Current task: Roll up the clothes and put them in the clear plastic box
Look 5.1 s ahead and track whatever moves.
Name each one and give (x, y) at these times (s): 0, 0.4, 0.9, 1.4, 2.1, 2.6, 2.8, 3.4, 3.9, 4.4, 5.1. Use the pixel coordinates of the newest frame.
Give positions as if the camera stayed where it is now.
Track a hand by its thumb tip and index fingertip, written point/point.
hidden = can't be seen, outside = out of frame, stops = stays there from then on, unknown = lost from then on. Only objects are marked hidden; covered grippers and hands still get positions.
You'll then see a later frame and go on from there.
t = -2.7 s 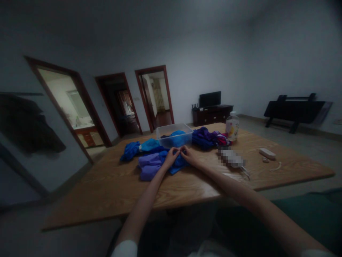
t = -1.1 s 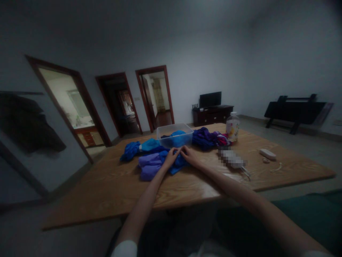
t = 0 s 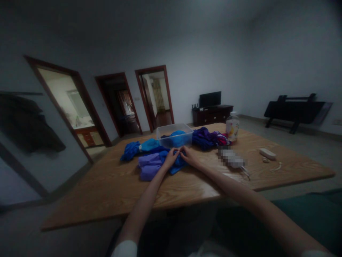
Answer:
right hand: (181, 153)/(180, 152) (181, 153)/(180, 152) (181, 153)/(180, 152) (181, 153)/(180, 152) (181, 153)/(180, 152) (181, 151)/(180, 150) (182, 152)/(181, 151) (181, 151)/(180, 151) (186, 146)/(184, 137) (184, 147)/(181, 137) (179, 152)/(176, 146)

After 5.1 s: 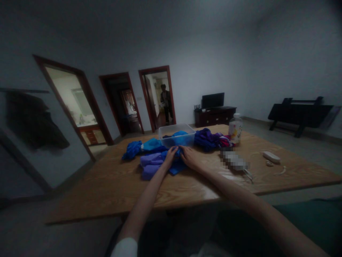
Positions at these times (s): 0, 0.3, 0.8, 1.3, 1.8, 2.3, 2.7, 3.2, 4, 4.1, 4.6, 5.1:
left hand: (178, 148)/(178, 147) (175, 146)/(178, 149) (179, 149)/(179, 150) (178, 148)/(180, 148) (181, 151)/(178, 149) (181, 154)/(182, 152) (183, 153)/(182, 150) (180, 149)/(180, 149) (183, 153)/(180, 150) (182, 153)/(180, 150) (180, 150)/(182, 149) (183, 153)/(182, 149)
right hand: (181, 153)/(178, 146) (181, 153)/(181, 153) (181, 153)/(180, 153) (184, 151)/(183, 150) (185, 148)/(183, 150) (180, 152)/(179, 152) (184, 149)/(185, 147) (182, 150)/(181, 151) stops

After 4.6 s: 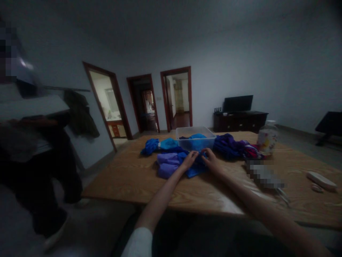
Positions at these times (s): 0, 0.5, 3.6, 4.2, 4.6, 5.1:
left hand: (198, 154)/(199, 153) (200, 157)/(199, 153) (198, 161)/(202, 155) (201, 160)/(202, 155) (199, 160)/(199, 155) (202, 159)/(202, 161)

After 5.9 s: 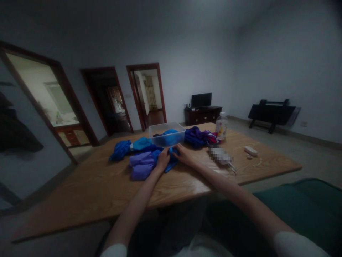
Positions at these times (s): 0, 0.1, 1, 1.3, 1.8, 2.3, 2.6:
left hand: (169, 152)/(172, 148) (169, 151)/(171, 148) (173, 152)/(174, 150) (173, 152)/(171, 148) (173, 155)/(173, 147) (176, 157)/(175, 145) (175, 159)/(174, 147)

